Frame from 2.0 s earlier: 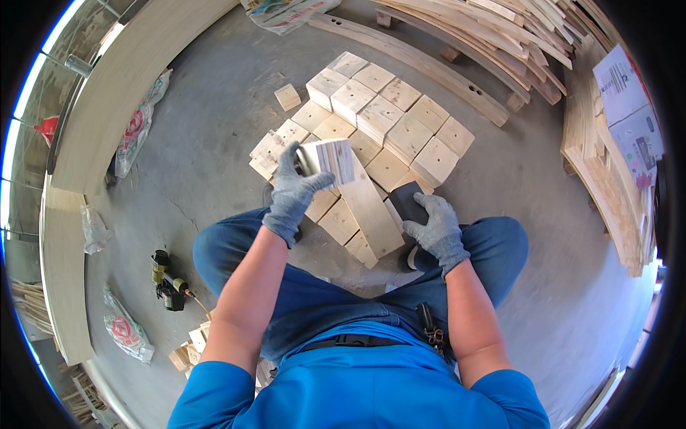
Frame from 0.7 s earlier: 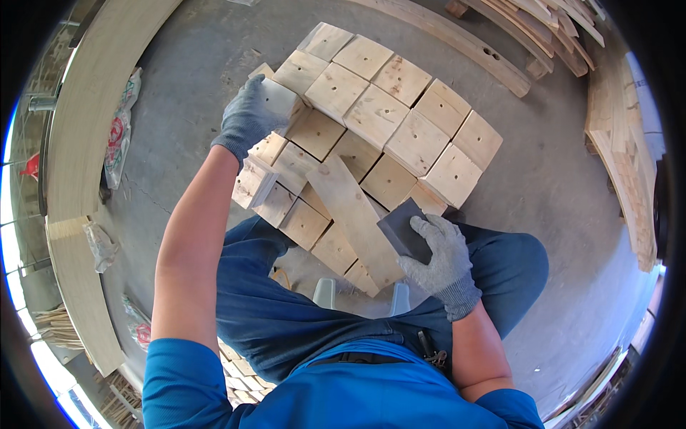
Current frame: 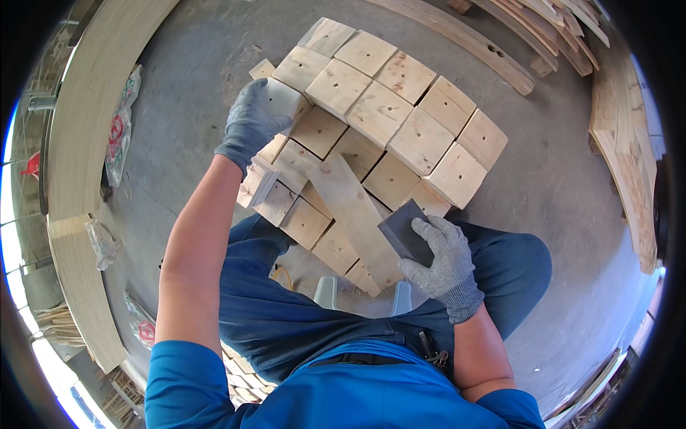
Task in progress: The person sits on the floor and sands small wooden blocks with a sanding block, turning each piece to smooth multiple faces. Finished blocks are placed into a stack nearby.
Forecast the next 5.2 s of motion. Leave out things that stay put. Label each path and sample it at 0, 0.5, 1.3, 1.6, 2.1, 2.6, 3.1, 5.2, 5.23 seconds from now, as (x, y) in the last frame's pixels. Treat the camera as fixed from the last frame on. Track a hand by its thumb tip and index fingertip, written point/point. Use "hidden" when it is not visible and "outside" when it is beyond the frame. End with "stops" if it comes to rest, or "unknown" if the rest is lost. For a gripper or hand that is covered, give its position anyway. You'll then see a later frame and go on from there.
left hand: (283, 120)/(263, 82) (282, 121)/(260, 86) (290, 122)/(268, 86) (292, 121)/(267, 82) (244, 147)/(207, 128) (250, 182)/(208, 157) (261, 126)/(232, 109) (264, 189)/(228, 149) (265, 191)/(229, 152)

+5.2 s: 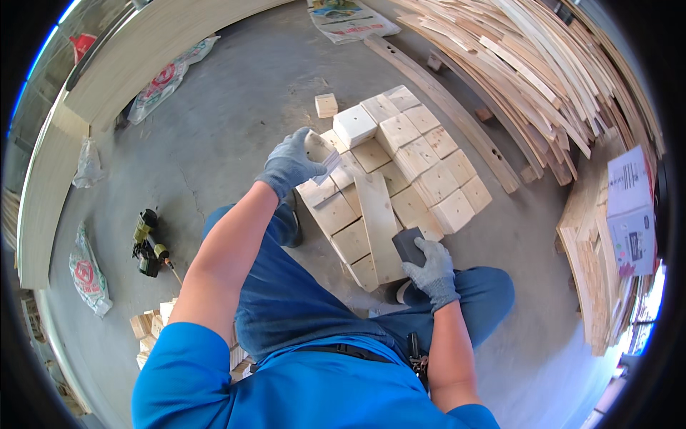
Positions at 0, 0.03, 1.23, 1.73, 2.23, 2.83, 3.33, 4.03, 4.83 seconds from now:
pale square wooden block: (320, 156) (323, 158) (377, 219) (378, 219) (378, 223) (386, 221) (379, 225) stops
dark gray sanding block: (411, 247) (409, 246) (419, 242) (422, 245) (391, 224) (394, 248) (384, 192) (382, 198) (386, 204)
left hand: (323, 170)/(307, 131) (324, 171)/(307, 133) (378, 227)/(359, 208) (376, 249)/(358, 196) (380, 248)/(368, 205) stops
right hand: (405, 266)/(417, 241) (404, 265)/(416, 240) (412, 262)/(428, 238) (411, 265)/(431, 239) (385, 244)/(395, 214) (387, 268)/(396, 238) (378, 212)/(388, 185) (375, 220)/(386, 190) (380, 223)/(390, 195)

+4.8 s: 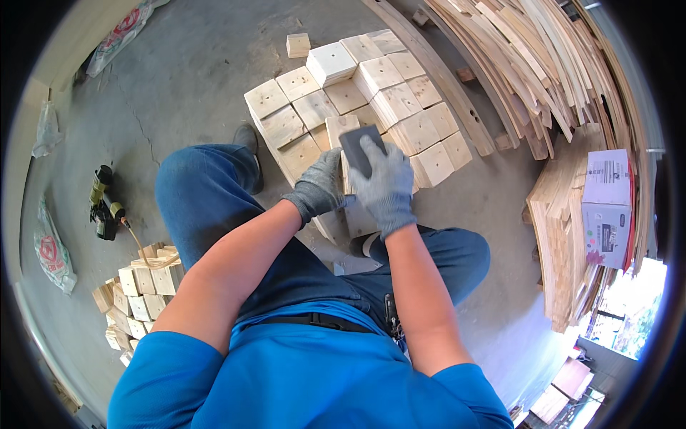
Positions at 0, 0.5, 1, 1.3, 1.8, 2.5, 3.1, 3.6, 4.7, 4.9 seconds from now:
dark gray sanding block: (362, 150) (376, 201) (381, 140) (379, 191) (381, 150) (382, 182) stops
left hand: (354, 198)/(341, 149) (353, 198)/(346, 153) (357, 197)/(345, 151) (355, 198)/(345, 152) (351, 197)/(342, 148) (361, 147)/(350, 144) (355, 144)/(345, 145) (364, 145)/(346, 148) (310, 166)/(309, 158) (297, 184)/(306, 155)
right hand: (354, 171)/(367, 141) (367, 224)/(381, 190) (370, 159)/(386, 130) (367, 213)/(383, 179) (368, 172)/(385, 144) (371, 203)/(388, 174) stops

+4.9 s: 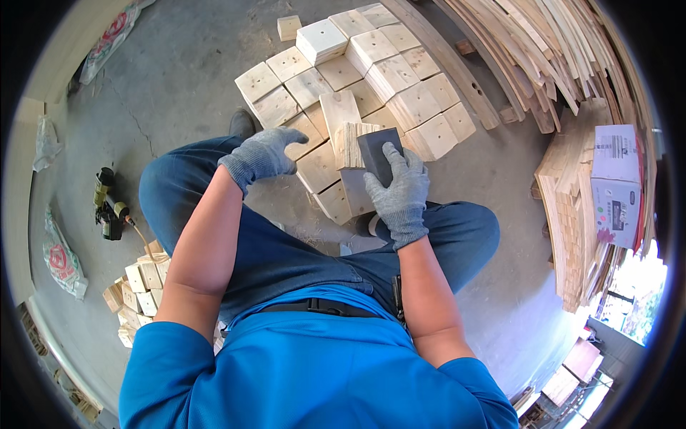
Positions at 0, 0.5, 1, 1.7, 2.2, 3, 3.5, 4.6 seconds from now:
pale square wooden block: (352, 145) (361, 146) (360, 127) (359, 141) (359, 141) (369, 140) (352, 146) (367, 145)
dark gray sanding block: (382, 154) (400, 157) (414, 169) (396, 164) (375, 116) (377, 164) (373, 131) (382, 98)
left hand: (295, 165)/(302, 135) (352, 174)/(345, 109) (353, 158)/(356, 108) (349, 179)/(335, 115) (360, 170)/(350, 120) stops
right hand: (371, 176)/(390, 147) (385, 175)/(411, 151) (400, 177)/(424, 162) (381, 185)/(407, 156) (365, 140)/(379, 112) (364, 184)/(377, 151) (366, 153)/(379, 122) (376, 118)/(391, 94)

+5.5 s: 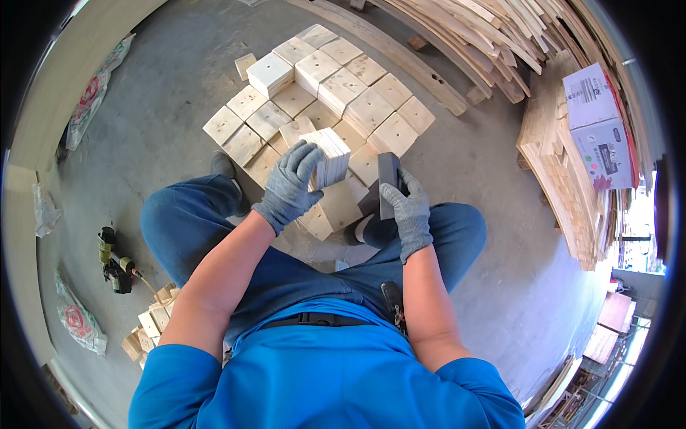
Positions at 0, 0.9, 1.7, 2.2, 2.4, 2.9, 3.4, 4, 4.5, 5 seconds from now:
pale square wooden block: (327, 157) (329, 166) (330, 168) (334, 164) (335, 162) (330, 168) (324, 172) (336, 164) (330, 168) (331, 168)
dark gray sanding block: (389, 180) (351, 165) (347, 164) (341, 197) (343, 190) (342, 149) (329, 153) (342, 197) (337, 139) (345, 157)
left hand: (319, 194)/(321, 152) (329, 195)/(314, 149) stops
right hand: (381, 188)/(397, 172) (346, 188)/(355, 155) (342, 183)/(348, 151) (341, 221)/(345, 185) (340, 214)/(344, 178) (340, 171)/(349, 138) (328, 176)/(334, 142) (342, 223)/(344, 189) (330, 160)/(339, 128) (340, 178)/(347, 145)

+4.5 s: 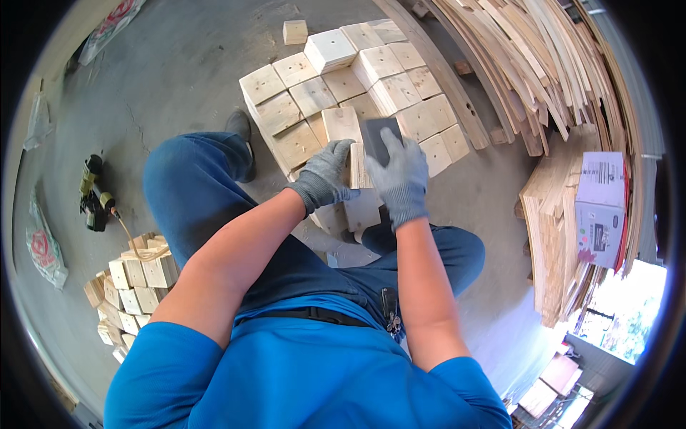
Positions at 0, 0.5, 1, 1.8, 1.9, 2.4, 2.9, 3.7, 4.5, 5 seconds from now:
dark gray sanding block: (382, 142) (384, 161) (387, 164) (406, 140) (406, 146) (411, 195) (395, 192) (383, 184) (407, 208) (402, 206)
left hand: (357, 192)/(351, 143) (356, 193)/(351, 144) (355, 192)/(351, 145) (354, 196)/(350, 140) (353, 196)/(349, 139) (353, 190)/(359, 141) (337, 199)/(361, 166) (352, 197)/(348, 145) (362, 198)/(377, 157) (365, 179)/(365, 169)
right hand: (368, 159)/(387, 131) (372, 180)/(390, 150) (375, 187)/(395, 156) (394, 154)/(419, 134) (395, 160)/(419, 141) (401, 203)/(422, 189) (386, 201)/(407, 184) (369, 203)/(389, 173) (391, 223)/(417, 202) (387, 221)/(412, 201)

